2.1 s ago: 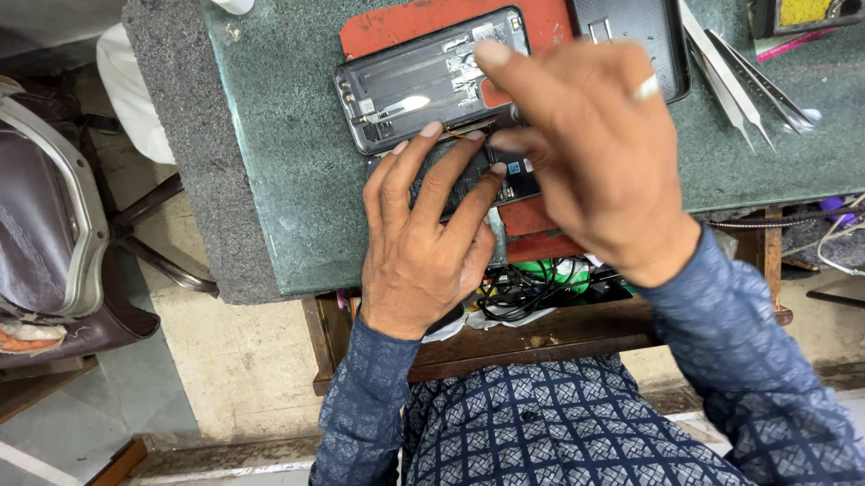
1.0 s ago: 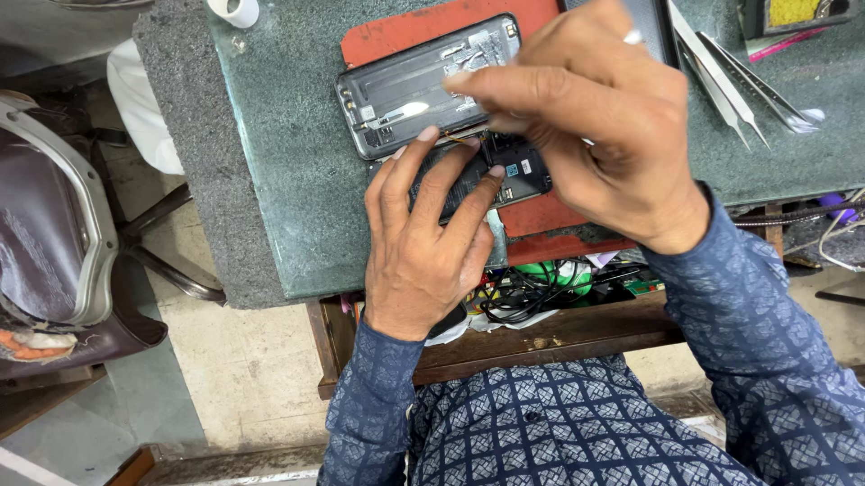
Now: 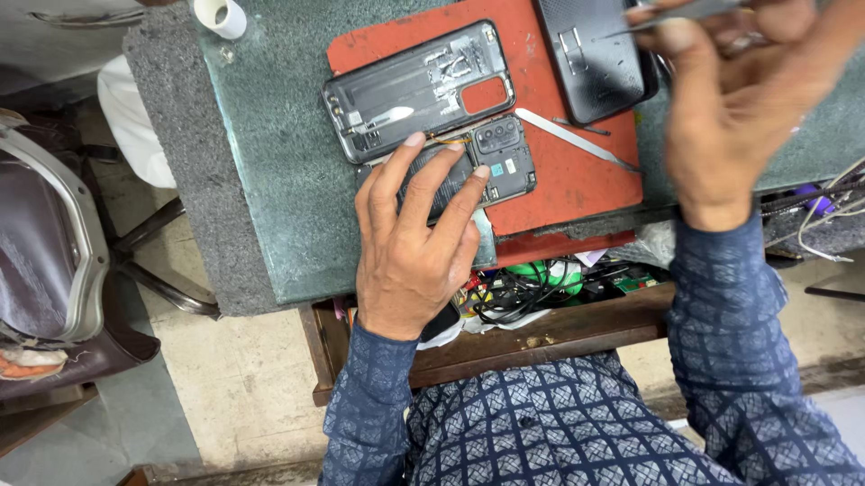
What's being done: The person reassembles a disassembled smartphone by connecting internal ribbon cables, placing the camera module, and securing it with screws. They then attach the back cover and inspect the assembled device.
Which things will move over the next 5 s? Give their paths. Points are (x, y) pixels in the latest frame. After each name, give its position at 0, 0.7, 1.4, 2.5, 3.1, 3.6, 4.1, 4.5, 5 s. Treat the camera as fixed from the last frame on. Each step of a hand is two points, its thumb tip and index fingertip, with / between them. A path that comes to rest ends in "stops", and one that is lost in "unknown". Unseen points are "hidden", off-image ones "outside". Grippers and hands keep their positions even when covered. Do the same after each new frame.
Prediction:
silver precision screwdriver with red cap: (683, 12) (730, 43) (600, 135) (569, 162) (561, 166) (557, 169) (600, 141) (581, 157) (582, 157)
left hand: (467, 216)/(482, 172) (465, 216)/(484, 175) (506, 177)/(492, 150) (445, 169)/(446, 166) (446, 169)/(445, 169) (446, 169)/(445, 170) (486, 197)/(485, 178) (487, 198)/(483, 182) (486, 198)/(482, 186)
right hand: (678, 47)/outside (681, 68)/(811, 11) (562, 146)/(684, 84) (532, 174)/(611, 113) (524, 175)/(587, 113) (521, 180)/(588, 120) (561, 148)/(661, 95) (545, 164)/(635, 115) (548, 162)/(637, 114)

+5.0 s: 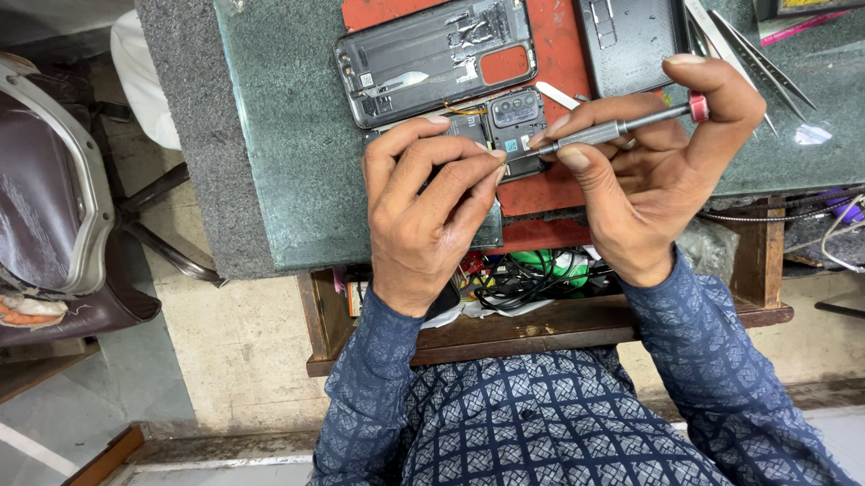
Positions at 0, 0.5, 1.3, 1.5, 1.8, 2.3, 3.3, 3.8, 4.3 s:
silver precision screwdriver with red cap: (605, 132) (605, 132) (605, 134) (605, 135) (598, 145) (592, 156) (729, 148) (583, 172) (552, 173)
left hand: (497, 172)/(494, 158) (491, 176)/(492, 164) (492, 175)/(490, 164) (493, 175)/(491, 164) (491, 170)/(489, 162) (497, 172)/(500, 151) (468, 155)/(461, 143) (384, 170)/(396, 175) (391, 165)/(397, 162)
right hand: (567, 137)/(671, 86) (571, 134)/(664, 96) (575, 131)/(666, 105) (574, 135)/(663, 100) (565, 148)/(656, 118) (560, 158)/(646, 127) (700, 137)/(843, 121) (560, 169)/(633, 133) (536, 172)/(577, 133)

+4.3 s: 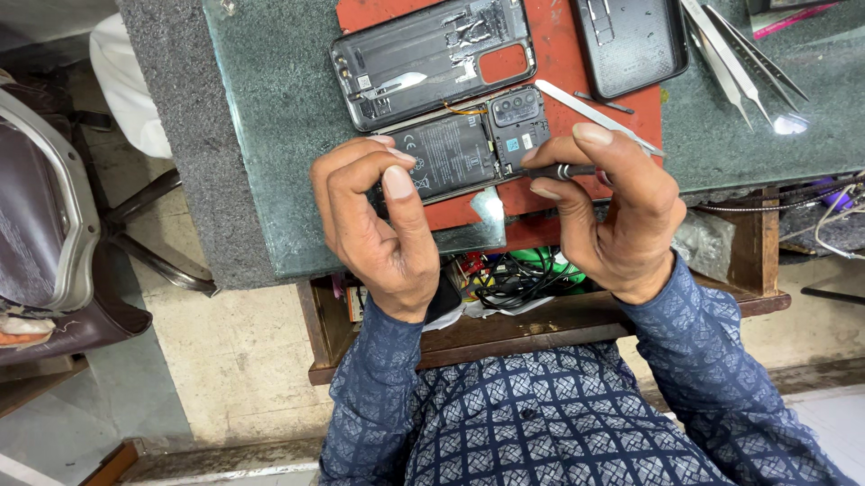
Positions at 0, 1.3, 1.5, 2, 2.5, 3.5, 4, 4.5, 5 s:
silver precision screwdriver with red cap: (561, 171) (512, 178) (523, 180) hidden hidden (636, 142) (621, 162) (634, 161) (619, 157)
left hand: (397, 169)/(401, 165) (435, 158)/(431, 152) (441, 156)/(440, 149) (458, 153)/(451, 148) (462, 153)/(458, 147) (513, 183)/(514, 171) (517, 181)/(517, 170) (530, 190)/(529, 161) (477, 159)/(485, 130)
right hand: (542, 171)/(589, 130) (519, 190)/(504, 174) (542, 188)/(503, 168) (555, 181)/(515, 153) (549, 193)/(504, 162) (606, 143)/(687, 108) (603, 169)/(674, 124) (620, 163)/(700, 116) (600, 156)/(665, 118)

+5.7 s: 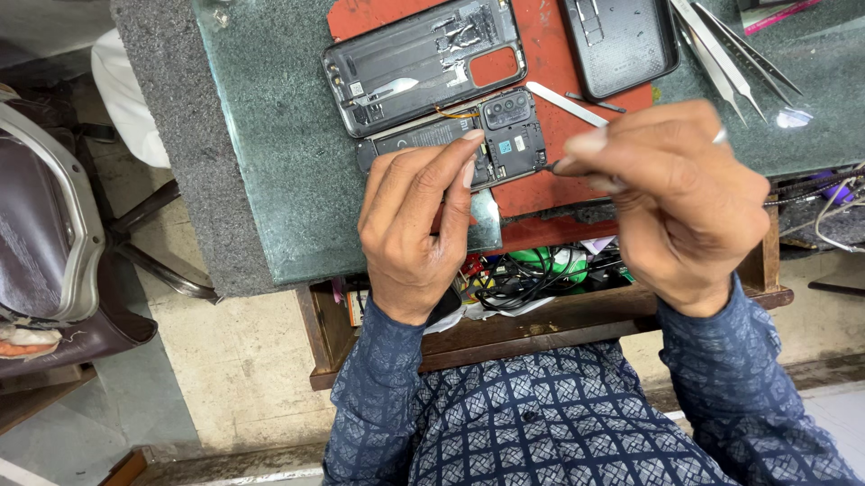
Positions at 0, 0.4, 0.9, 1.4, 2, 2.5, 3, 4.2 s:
silver precision screwdriver with red cap: (570, 165) (566, 163) (558, 165) (689, 54) outside (657, 77) (634, 77) (637, 83)
right hand: (590, 161)/(587, 135) (575, 167)/(576, 134) (571, 169)/(563, 142) (644, 74)/outside (721, 30)/outside (628, 87)/(730, 38) (607, 85)/(693, 51) (611, 89)/(694, 56)

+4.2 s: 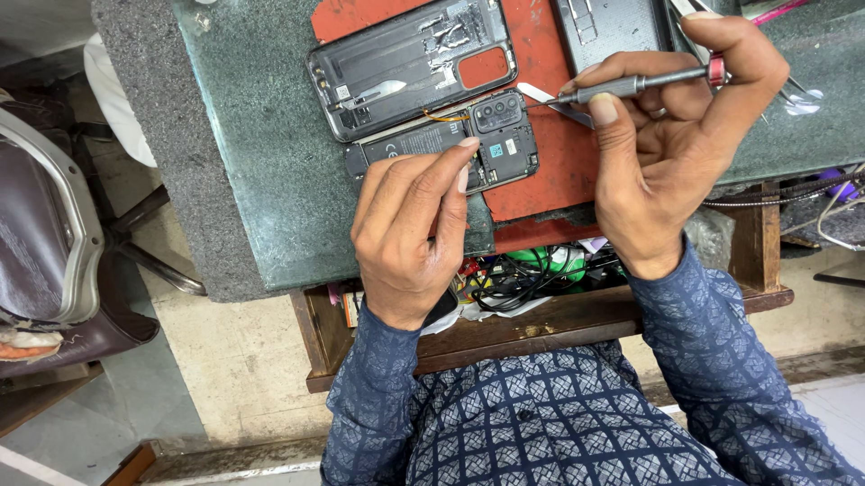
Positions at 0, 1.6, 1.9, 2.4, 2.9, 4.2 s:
silver precision screwdriver with red cap: (629, 86) (627, 85) (624, 86) (631, 87) (624, 94) (537, 97)
left hand: (461, 171)/(469, 143) (461, 170)/(468, 141) (461, 171)/(469, 143) (535, 177)/(523, 115) (528, 172)/(491, 105) (448, 166)/(446, 110)
right hand: (603, 92)/(687, 60) (603, 101)/(687, 55) (602, 102)/(684, 56) (604, 90)/(692, 57) (596, 98)/(683, 66) (546, 100)/(537, 53)

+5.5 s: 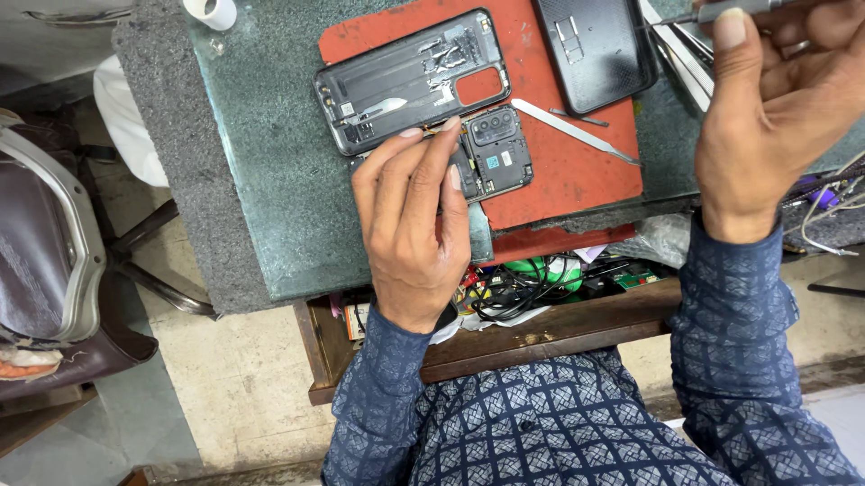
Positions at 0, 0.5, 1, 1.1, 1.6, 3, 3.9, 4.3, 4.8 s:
silver precision screwdriver with red cap: (743, 5) (729, 22) (601, 132) (577, 146) (558, 153) (479, 140) (476, 163) (573, 104) (742, 39)
left hand: (449, 172)/(452, 125) (450, 171)/(453, 129) (445, 171)/(447, 128) (443, 171)/(445, 127) (444, 169)/(447, 126) (371, 188)/(372, 137) (357, 180)/(340, 133) (375, 130)/(350, 100) (389, 116)/(378, 108)
right hand: (701, 68)/outside (705, 77)/(797, 8) (584, 123)/(668, 86) (562, 142)/(633, 106) (540, 156)/(592, 118) (495, 155)/(469, 129) (508, 155)/(458, 139) (562, 114)/(603, 62) (722, 66)/(772, 53)

